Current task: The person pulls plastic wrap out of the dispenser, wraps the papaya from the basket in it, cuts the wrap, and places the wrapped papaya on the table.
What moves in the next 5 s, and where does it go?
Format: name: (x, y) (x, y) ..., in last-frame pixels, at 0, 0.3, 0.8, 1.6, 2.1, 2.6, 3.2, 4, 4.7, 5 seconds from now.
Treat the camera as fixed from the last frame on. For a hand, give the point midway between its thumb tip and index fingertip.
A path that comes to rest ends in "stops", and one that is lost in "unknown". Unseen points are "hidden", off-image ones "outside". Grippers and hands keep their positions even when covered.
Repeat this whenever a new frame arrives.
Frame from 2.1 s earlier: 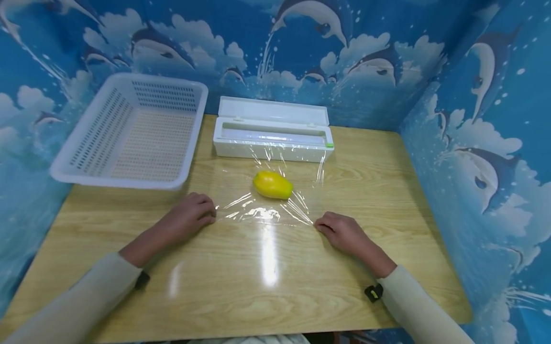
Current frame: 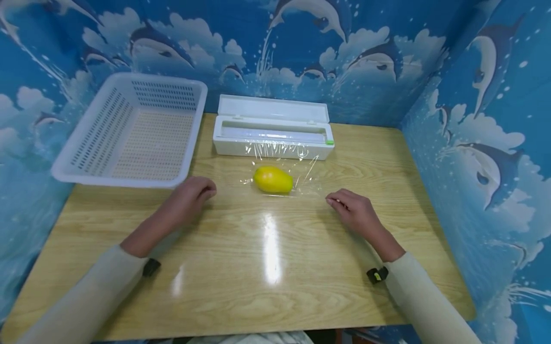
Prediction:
yellow papaya: (273, 180) (273, 180) (273, 180) (273, 180) (273, 180) (273, 180) (273, 180) (272, 170) stops
left hand: (213, 192) (216, 187) (218, 177) (220, 168) (220, 164) (220, 164) (223, 165) (223, 165) (226, 167) (227, 168)
right hand: (328, 202) (328, 196) (330, 186) (327, 172) (322, 170) (314, 172) stops

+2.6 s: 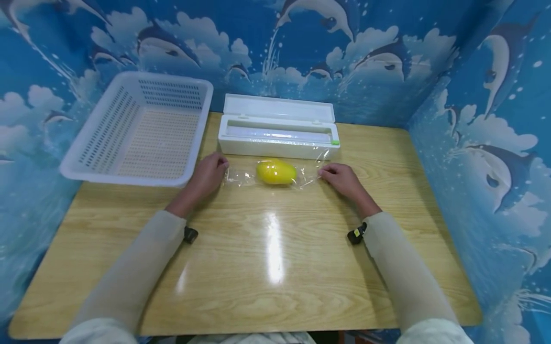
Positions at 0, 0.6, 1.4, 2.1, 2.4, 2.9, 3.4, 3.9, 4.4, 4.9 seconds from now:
right hand: (320, 172) (319, 173) (321, 174) (320, 174) (321, 175) (322, 175) (322, 174) (322, 173) (323, 159) (320, 158)

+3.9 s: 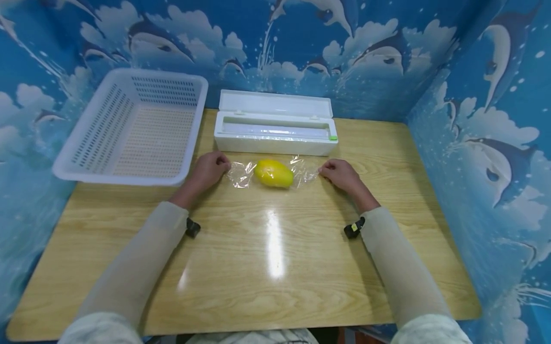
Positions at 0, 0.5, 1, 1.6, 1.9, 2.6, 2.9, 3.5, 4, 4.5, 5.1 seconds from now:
yellow papaya: (274, 173) (274, 173) (274, 173) (274, 173) (274, 170) (274, 161) (275, 160) stops
clear plastic wrap sheet: (274, 171) (273, 172) (273, 172) (273, 170) (273, 167) (274, 160) (274, 158) stops
left hand: (227, 165) (227, 164) (224, 157) (264, 182) (265, 177) (269, 165) (268, 163) (266, 159) stops
right hand: (320, 170) (321, 156) (318, 155) (283, 182) (283, 177) (279, 167) (280, 161) (278, 160) (279, 158) stops

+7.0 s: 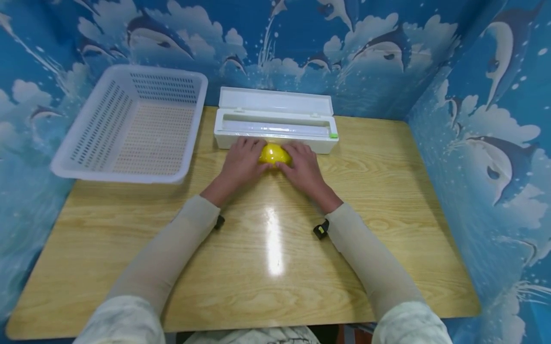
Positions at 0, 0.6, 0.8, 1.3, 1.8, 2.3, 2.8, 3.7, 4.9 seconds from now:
yellow papaya: (274, 154) (274, 154) (273, 155) (289, 158) stops
clear plastic wrap sheet: (274, 152) (274, 152) (273, 152) (290, 163) stops
left hand: (268, 155) (268, 154) (269, 153) (281, 146) (305, 137) (320, 136) (325, 133) (336, 135) (332, 135)
right hand: (278, 154) (278, 154) (278, 153) (302, 141) (330, 135) stops

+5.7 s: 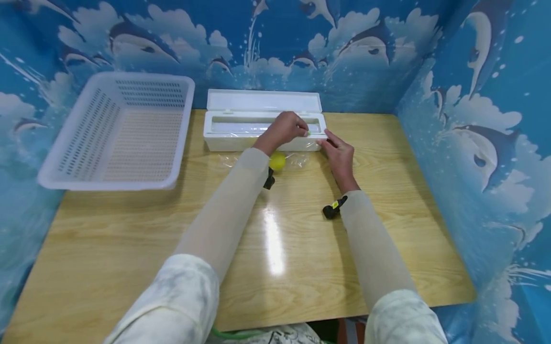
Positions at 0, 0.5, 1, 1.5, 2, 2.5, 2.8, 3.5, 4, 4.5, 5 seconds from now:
green slide cutter: (307, 133) (304, 134) (301, 133) (294, 133) (275, 132) (264, 133) (250, 132) (236, 132) (224, 131) (214, 131) (213, 130)
white plastic basket: (123, 131) (123, 131) (123, 131) (123, 131) (123, 131) (123, 131) (123, 131) (121, 130) (117, 131) (111, 131) (104, 132)
left hand: (309, 133) (305, 133) (302, 133) (295, 133) (275, 132) (263, 132) (249, 133) (233, 132) (222, 131) (211, 130) (213, 128)

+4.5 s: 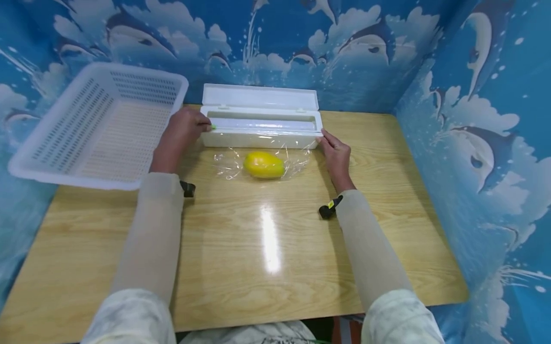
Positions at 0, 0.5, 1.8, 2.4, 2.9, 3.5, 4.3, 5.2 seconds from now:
left hand: (209, 126) (211, 124) (201, 129) (212, 137) (211, 128) (212, 130) (208, 139) (203, 162)
right hand: (321, 133) (320, 133) (318, 132) (319, 132) (317, 133) (318, 134) (318, 145) (319, 167)

